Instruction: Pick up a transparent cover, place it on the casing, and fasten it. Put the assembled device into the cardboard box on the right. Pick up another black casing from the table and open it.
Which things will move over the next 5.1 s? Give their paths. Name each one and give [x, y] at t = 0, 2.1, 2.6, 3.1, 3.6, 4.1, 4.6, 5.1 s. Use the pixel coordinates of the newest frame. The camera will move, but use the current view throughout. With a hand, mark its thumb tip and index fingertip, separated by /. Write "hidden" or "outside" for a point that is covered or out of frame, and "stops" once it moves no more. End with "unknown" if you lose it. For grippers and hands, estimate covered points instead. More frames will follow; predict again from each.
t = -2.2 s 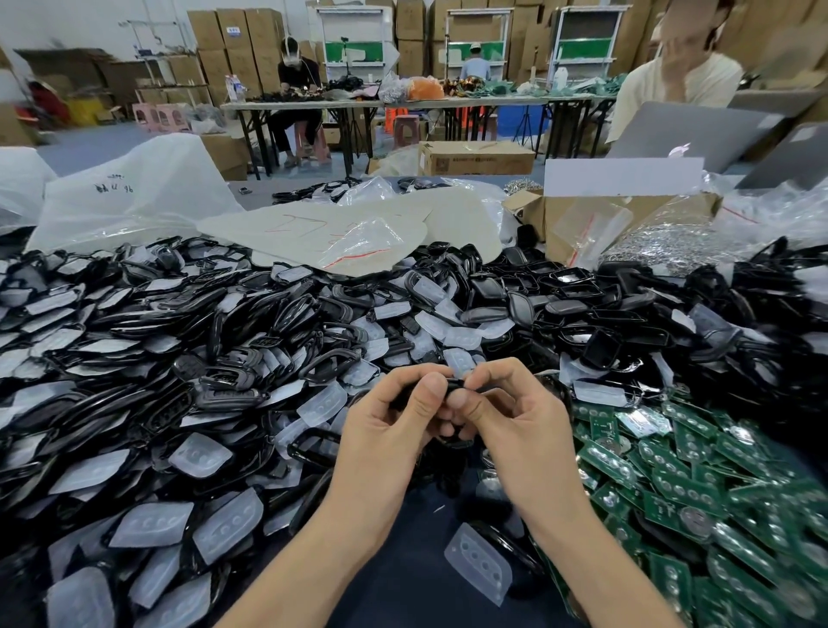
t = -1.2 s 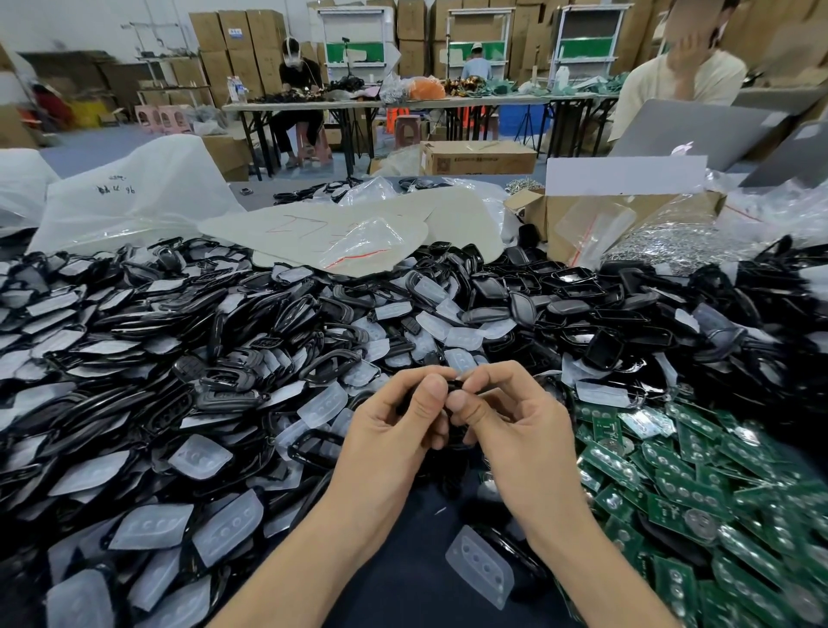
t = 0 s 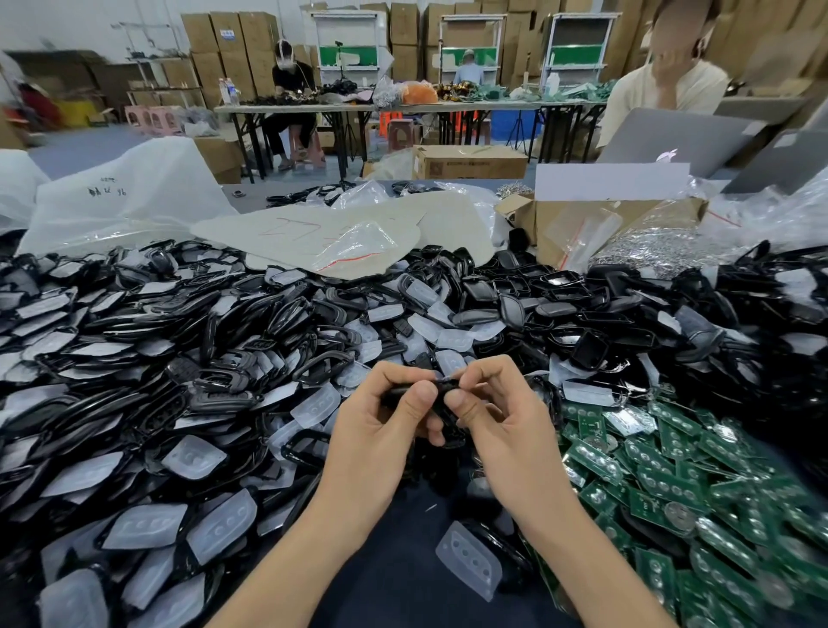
left hand: [429, 388]/[435, 386] [513, 412]/[537, 395] [440, 392]/[437, 378] [459, 399]/[458, 388] [457, 388]/[462, 381] [456, 391]/[463, 383] [535, 455]/[526, 440] [623, 489]/[611, 427]
right hand: [446, 391]/[458, 395] [576, 400]/[592, 362] [524, 345]/[514, 321] [508, 357]/[492, 335] [506, 357]/[491, 338] [508, 356]/[492, 336] [576, 332]/[565, 307] [623, 308]/[615, 286]

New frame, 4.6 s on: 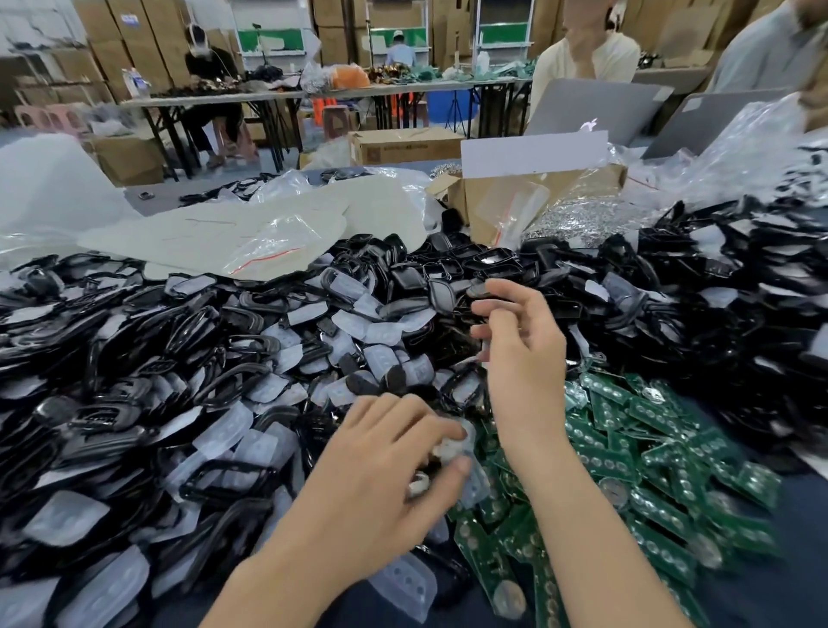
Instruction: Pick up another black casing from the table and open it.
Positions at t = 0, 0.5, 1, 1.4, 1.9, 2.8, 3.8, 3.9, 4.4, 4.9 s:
green circuit board: hidden hidden hidden [367, 354] [335, 346] [352, 356] [366, 368] [362, 364] [352, 344] [339, 340]
black casing half: hidden hidden hidden [501, 289] [450, 341] [418, 345] [406, 353] [407, 354] [413, 350] [416, 337]
left hand: [464, 451]/[456, 435] [556, 473]/[543, 407] [542, 452]/[529, 448] [354, 347]/[369, 347] [342, 351]/[336, 342] [342, 347]/[348, 326] [353, 353]/[355, 340] [349, 346]/[349, 331] [361, 350]/[355, 338] [333, 342]/[341, 333]
right hand: [499, 312]/[483, 287] [546, 281]/[537, 258] [490, 319]/[494, 304] [483, 278]/[483, 277] [437, 344]/[427, 313] [431, 342]/[410, 326] [419, 349]/[398, 330] [420, 349]/[399, 330] [423, 347]/[403, 328] [431, 337]/[413, 322]

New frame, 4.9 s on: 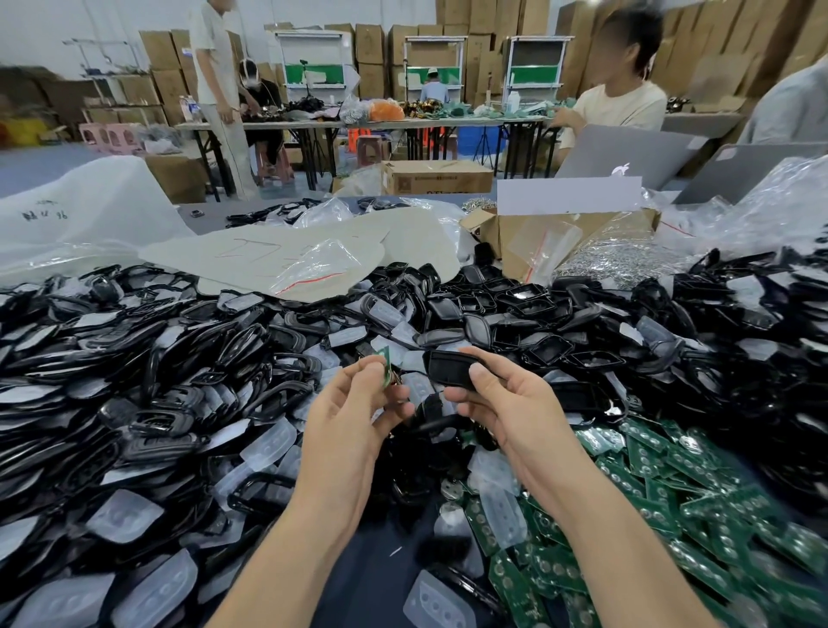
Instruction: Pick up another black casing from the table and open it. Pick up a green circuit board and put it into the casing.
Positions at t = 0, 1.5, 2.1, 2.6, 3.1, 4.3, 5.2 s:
green circuit board: [384, 366] [417, 390] [416, 392] [420, 389] [391, 457] hidden hidden
black casing half: [455, 369] [420, 385] [418, 387] [421, 385] [392, 450] hidden [385, 623]
left hand: [379, 369]/[387, 361] [403, 383]/[402, 373] [406, 383]/[390, 371] [408, 381]/[405, 368] [382, 449]/[384, 437] outside outside/[4, 385]
right hand: [470, 369]/[454, 354] [434, 391]/[416, 367] [426, 393]/[415, 368] [433, 392]/[420, 369] [424, 385]/[404, 371] [123, 362]/[57, 348] [252, 351]/[181, 349]

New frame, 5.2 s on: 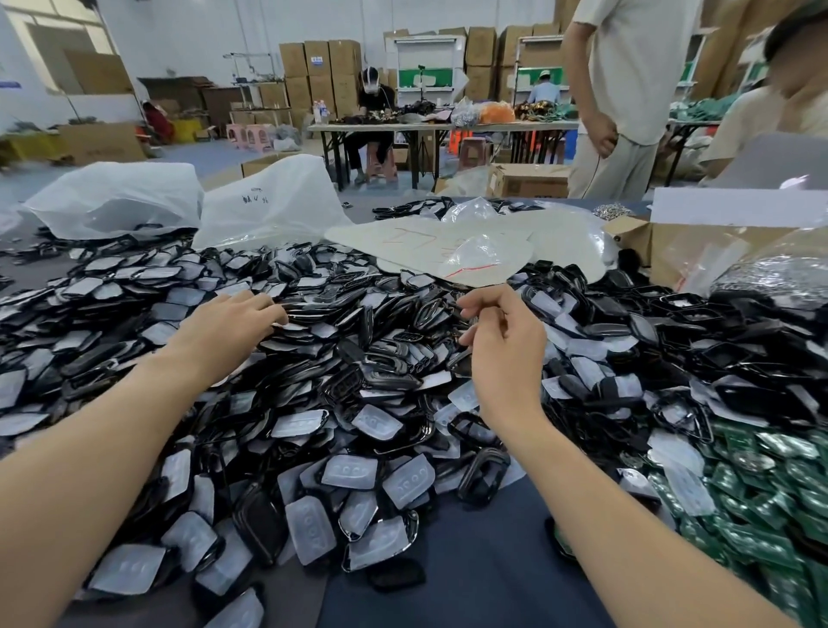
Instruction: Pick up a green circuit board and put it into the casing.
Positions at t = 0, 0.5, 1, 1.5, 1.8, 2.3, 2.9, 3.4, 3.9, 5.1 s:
green circuit board: hidden [587, 545] [587, 545] [587, 545] [587, 545] [587, 545] [587, 545] [587, 545] [587, 545] [618, 381]
black casing half: [559, 536] [559, 536] [559, 536] [559, 536] [559, 536] [559, 536] [559, 536] [559, 536] [559, 536] [610, 385]
black cover with translucent pad: hidden hidden [578, 380] [573, 363] [571, 379] [584, 384] [591, 385] [583, 395] [560, 367] [536, 369]
left hand: [264, 327]/[278, 319] [305, 311]/[307, 298] [561, 377]/[557, 350] [587, 358]/[608, 360] [566, 355]/[591, 359] [572, 368]/[571, 375] [580, 368]/[595, 374] [574, 384]/[589, 383] [552, 361]/[559, 357] [542, 362]/[537, 350]
right hand: [488, 313]/[458, 303] [481, 324]/[465, 309] [583, 387]/[573, 379] [585, 384]/[576, 377] [584, 387]/[574, 381] [596, 380]/[589, 372] [608, 376]/[596, 374] [597, 395]/[589, 371] [619, 400]/[599, 397] [608, 372]/[601, 373]

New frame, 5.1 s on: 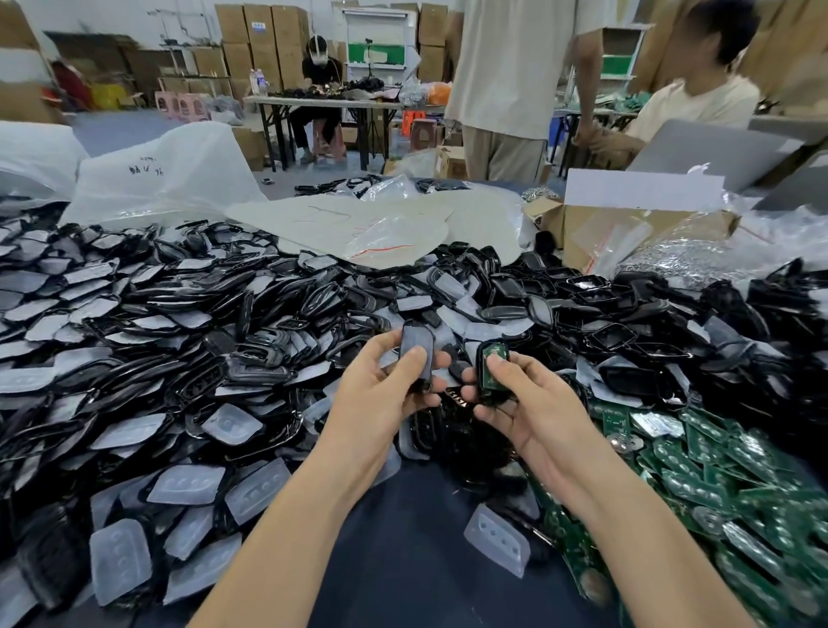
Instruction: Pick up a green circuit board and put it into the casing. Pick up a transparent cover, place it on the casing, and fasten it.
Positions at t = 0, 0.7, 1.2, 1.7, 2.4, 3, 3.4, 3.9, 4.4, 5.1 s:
green circuit board: [494, 366] [510, 352] [504, 367] [499, 375] [487, 373] [477, 381] [477, 384] [471, 381] hidden hidden
black casing half: [493, 370] [514, 354] [509, 367] [500, 375] [489, 374] [479, 380] [478, 381] [474, 381] [481, 375] [503, 360]
black cover with translucent pad: [415, 356] [439, 355] [448, 361] [441, 370] [435, 354] [445, 371] [445, 372] [450, 372] [473, 373] [500, 355]
left hand: [420, 349]/[420, 335] [445, 357]/[440, 334] [452, 367]/[459, 338] [445, 371]/[452, 362] [436, 358]/[431, 309] [442, 373]/[447, 319] [445, 380]/[450, 324] [451, 390]/[456, 327] [462, 381]/[484, 334] [462, 362]/[487, 379]
right hand: [485, 357]/[481, 358] [496, 344]/[491, 353] [494, 354]/[485, 346] [483, 366]/[463, 353] [476, 364]/[462, 362] [476, 379]/[458, 374] [477, 382]/[465, 390] [465, 387]/[447, 395] [461, 389]/[444, 377] [497, 370]/[467, 342]

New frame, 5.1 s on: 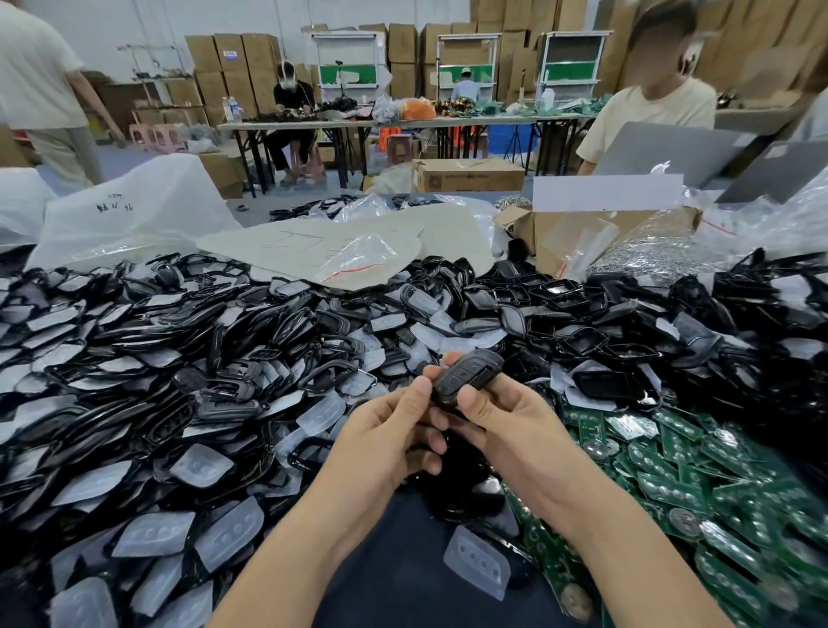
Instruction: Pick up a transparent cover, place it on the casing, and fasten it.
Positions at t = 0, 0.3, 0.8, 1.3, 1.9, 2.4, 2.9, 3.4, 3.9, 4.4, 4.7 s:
black casing half: [468, 378] [467, 381] [466, 383] [463, 391] [462, 386] [458, 391] [447, 388] [449, 393] [444, 391] stops
black cover with translucent pad: [466, 373] [464, 376] [464, 378] [461, 386] [460, 381] [456, 386] [445, 384] [447, 389] [442, 387] stops
left hand: [430, 383]/[457, 397] [433, 383]/[450, 408] [432, 384]/[451, 401] [433, 387]/[441, 390] [435, 392]/[444, 375] [431, 393]/[437, 386] [441, 398]/[434, 379] [449, 405]/[444, 380] [442, 398]/[439, 375] [437, 396]/[434, 370] [429, 386]/[439, 369]
right hand: [458, 391]/[432, 362] [454, 394]/[431, 360] [455, 400]/[432, 363] [459, 378]/[452, 360] [466, 376]/[452, 362] [465, 377]/[448, 366] [470, 376]/[446, 355] [469, 379]/[450, 359] [473, 374]/[455, 354] stops

